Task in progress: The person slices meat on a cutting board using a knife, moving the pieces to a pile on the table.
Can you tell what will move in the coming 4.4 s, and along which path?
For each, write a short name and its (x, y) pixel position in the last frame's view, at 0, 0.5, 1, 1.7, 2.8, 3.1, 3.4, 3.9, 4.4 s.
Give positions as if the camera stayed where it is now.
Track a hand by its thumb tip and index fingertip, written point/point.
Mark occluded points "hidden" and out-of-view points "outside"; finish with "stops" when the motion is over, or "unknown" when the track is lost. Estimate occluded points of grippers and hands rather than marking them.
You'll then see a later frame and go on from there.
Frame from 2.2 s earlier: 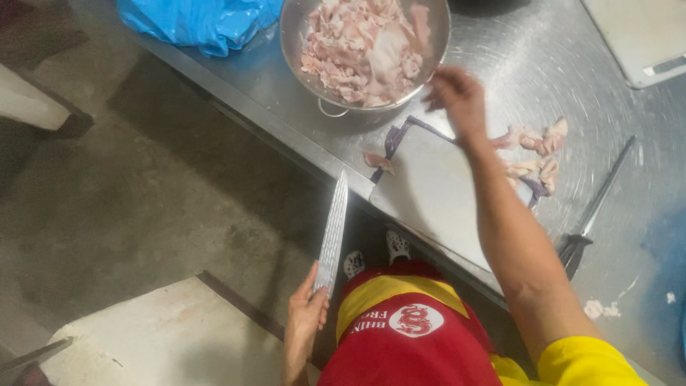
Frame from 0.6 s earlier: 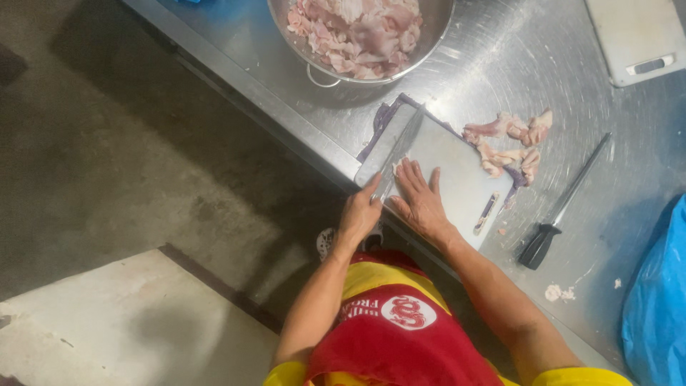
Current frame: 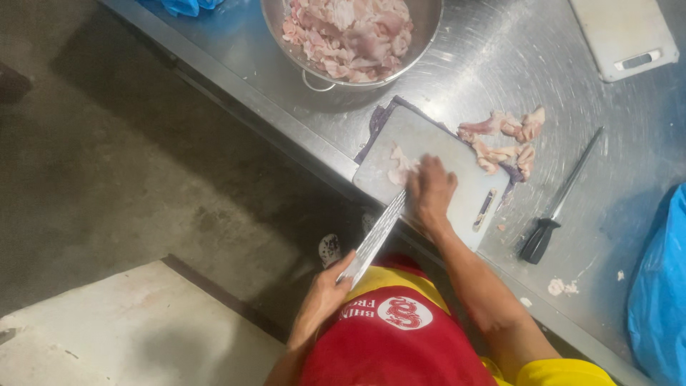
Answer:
large kitchen knife: (371, 244) (368, 219) (392, 185) (339, 212) (373, 204) (371, 207) (392, 176) (372, 221) (355, 253)
long pink meat piece: (479, 125) (479, 125) (479, 125) (479, 125) (479, 125) (399, 162) (399, 160) (402, 163) (410, 174)
left hand: (345, 281)/(348, 254) (351, 253)/(350, 223) (375, 218)/(376, 191) (337, 262)/(323, 238) (352, 241)/(353, 212) (348, 239)/(352, 210) (374, 207)/(377, 181) (355, 242)/(361, 218) (320, 286)/(327, 259)
right hand: (413, 176)/(422, 162) (417, 188)/(420, 164) (404, 189)/(415, 162) (442, 80)/(443, 42) (441, 181)/(443, 173) (401, 159)/(429, 143) (388, 168)/(421, 146) (400, 157)/(429, 144) (434, 186)/(462, 170)

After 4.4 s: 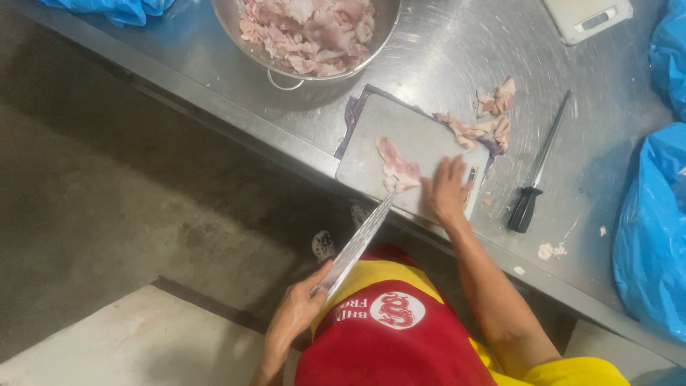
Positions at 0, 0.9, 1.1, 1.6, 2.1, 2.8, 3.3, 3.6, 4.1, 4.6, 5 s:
large kitchen knife: (352, 254) (392, 182) (384, 199) (384, 200) (398, 180) (368, 242) (346, 250) (311, 227) (363, 197) (369, 182) (369, 190)
long pink meat piece: (397, 167) (398, 168) (389, 166) (388, 167) (391, 164) (392, 170) (399, 170) (396, 164) (377, 136) (372, 137) (369, 139)
left hand: (321, 292)/(324, 264) (374, 215)/(376, 188) (364, 237)/(365, 208) (365, 236)/(367, 208) (382, 214)/(383, 189) (339, 278)/(345, 252) (308, 288)/(329, 267) (300, 286)/(291, 262) (347, 241)/(344, 214) (357, 220)/(355, 194) (357, 228)/(355, 203)
right hand: (421, 176)/(447, 158) (412, 206)/(413, 192) (394, 209)/(406, 174) (390, 212)/(406, 177) (388, 214)/(408, 176) (414, 177)/(428, 158) (385, 152)/(391, 146) (414, 155)/(416, 137) (395, 182)/(399, 153) (379, 183)/(389, 149) (371, 187)/(387, 151)

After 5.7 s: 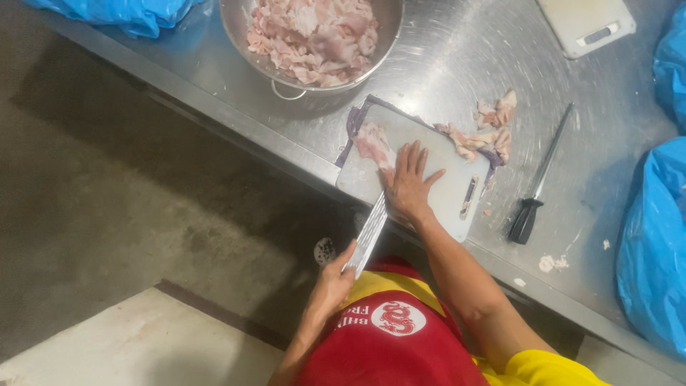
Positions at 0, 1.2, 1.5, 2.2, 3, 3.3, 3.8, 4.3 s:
large kitchen knife: (368, 238) (344, 220) (340, 221) (344, 225) (342, 212) (351, 211) (357, 175) (362, 188)
pale fatty meat strip: (461, 144) (461, 144) (461, 144) (468, 140) (383, 166) (377, 163) stops
left hand: (351, 269)/(353, 241) (333, 262)/(328, 234) (332, 264)/(325, 238) (335, 267)/(328, 241) (333, 252)/(326, 225) (338, 255)/(332, 229) (348, 219)/(345, 193) (355, 229)/(351, 202)
right hand: (382, 171)/(407, 146) (400, 176)/(407, 170) (379, 150)/(381, 153) (461, 144)/(464, 143) (412, 177)/(407, 165) (379, 168)/(375, 149) (369, 180)/(373, 149) (368, 180)/(377, 149)

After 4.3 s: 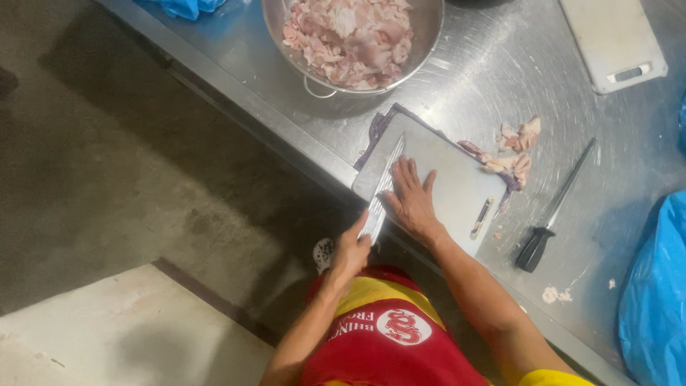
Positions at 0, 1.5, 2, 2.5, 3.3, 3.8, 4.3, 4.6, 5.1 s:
large kitchen knife: (379, 199) (375, 237) (348, 261) (342, 232) (349, 229) (352, 229) (371, 214) (385, 207) (389, 202)
pale fatty meat strip: (394, 172) (392, 168) (411, 181) (391, 159) hidden hidden hidden hidden hidden
small reddish meat strip: (471, 148) (471, 148) (471, 148) (471, 148) (479, 135) (478, 117) (414, 164) stops
left hand: (368, 239)/(366, 212) (355, 265)/(361, 239) (324, 298)/(327, 270) (328, 275)/(323, 248) (337, 270)/(331, 244) (338, 269)/(336, 241) (350, 252)/(350, 224) (357, 241)/(363, 214) (365, 226)/(372, 201)
right hand: (386, 193)/(398, 162) (393, 161)/(428, 144) (450, 190)/(473, 181) (391, 159)/(395, 156) (472, 132)/(487, 130) (478, 129)/(475, 127) (416, 198)/(414, 181) (399, 209)/(413, 179) (396, 208)/(414, 178)

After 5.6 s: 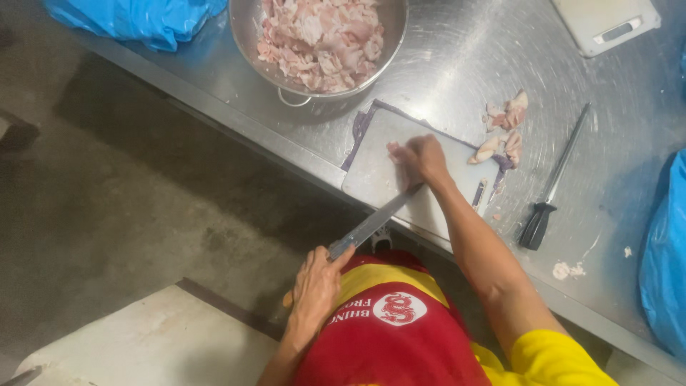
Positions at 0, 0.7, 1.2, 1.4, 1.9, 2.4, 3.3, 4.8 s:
large kitchen knife: (362, 231) (340, 206) (332, 208) (338, 199) (366, 200) (365, 209) (357, 253) (347, 239)
small reddish meat strip: (400, 154) (387, 143) (394, 130) (393, 150) (383, 163) (383, 165) (392, 168) (402, 184)
left hand: (332, 270)/(349, 247) (331, 253)/(323, 227) (329, 254)/(320, 231) (333, 247)/(324, 223) (347, 239)/(347, 213) (347, 249)/(347, 221) (339, 282)/(343, 253) (338, 280)/(332, 251)
right hand: (406, 148)/(410, 154) (416, 155)/(413, 147) (399, 119)/(395, 117) (404, 171)/(396, 167) (389, 201)/(391, 170) (383, 201)/(392, 170) (392, 185)/(412, 162) (396, 183)/(393, 180)

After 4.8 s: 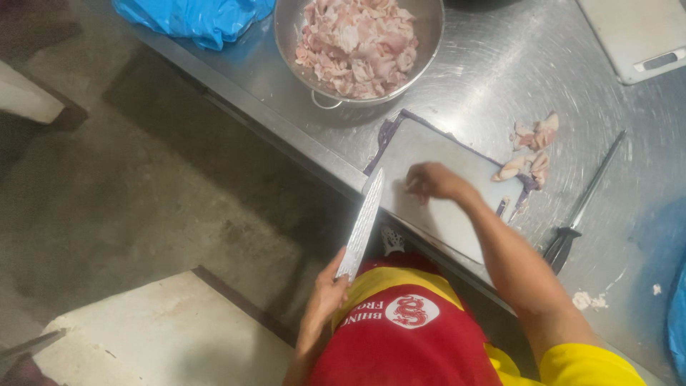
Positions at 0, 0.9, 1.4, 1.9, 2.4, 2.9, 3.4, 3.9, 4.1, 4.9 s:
large kitchen knife: (357, 238) (400, 205) (460, 239) (435, 201) (369, 194) (373, 205) (373, 208) (362, 209) (370, 205) (388, 186)
whitish oval meat piece: (510, 168) (510, 168) (510, 168) (510, 168) (510, 168) (509, 161) (461, 160) (442, 145) (414, 167) (408, 164)
left hand: (345, 278)/(341, 249) (382, 235)/(383, 210) (419, 262)/(430, 239) (407, 230)/(413, 207) (356, 229)/(352, 204) (360, 240)/(355, 215) (362, 242)/(357, 218) (353, 242)/(346, 219) (355, 243)/(350, 219) (369, 223)/(371, 199)
right hand: (410, 187)/(408, 184) (518, 239)/(523, 236) (528, 212)/(517, 207) (459, 237)/(455, 231) (624, 280)/(618, 279) (512, 167)/(510, 160) (469, 151)/(462, 152) (448, 156)/(433, 147) (429, 208)/(410, 187) (409, 193)/(414, 165)

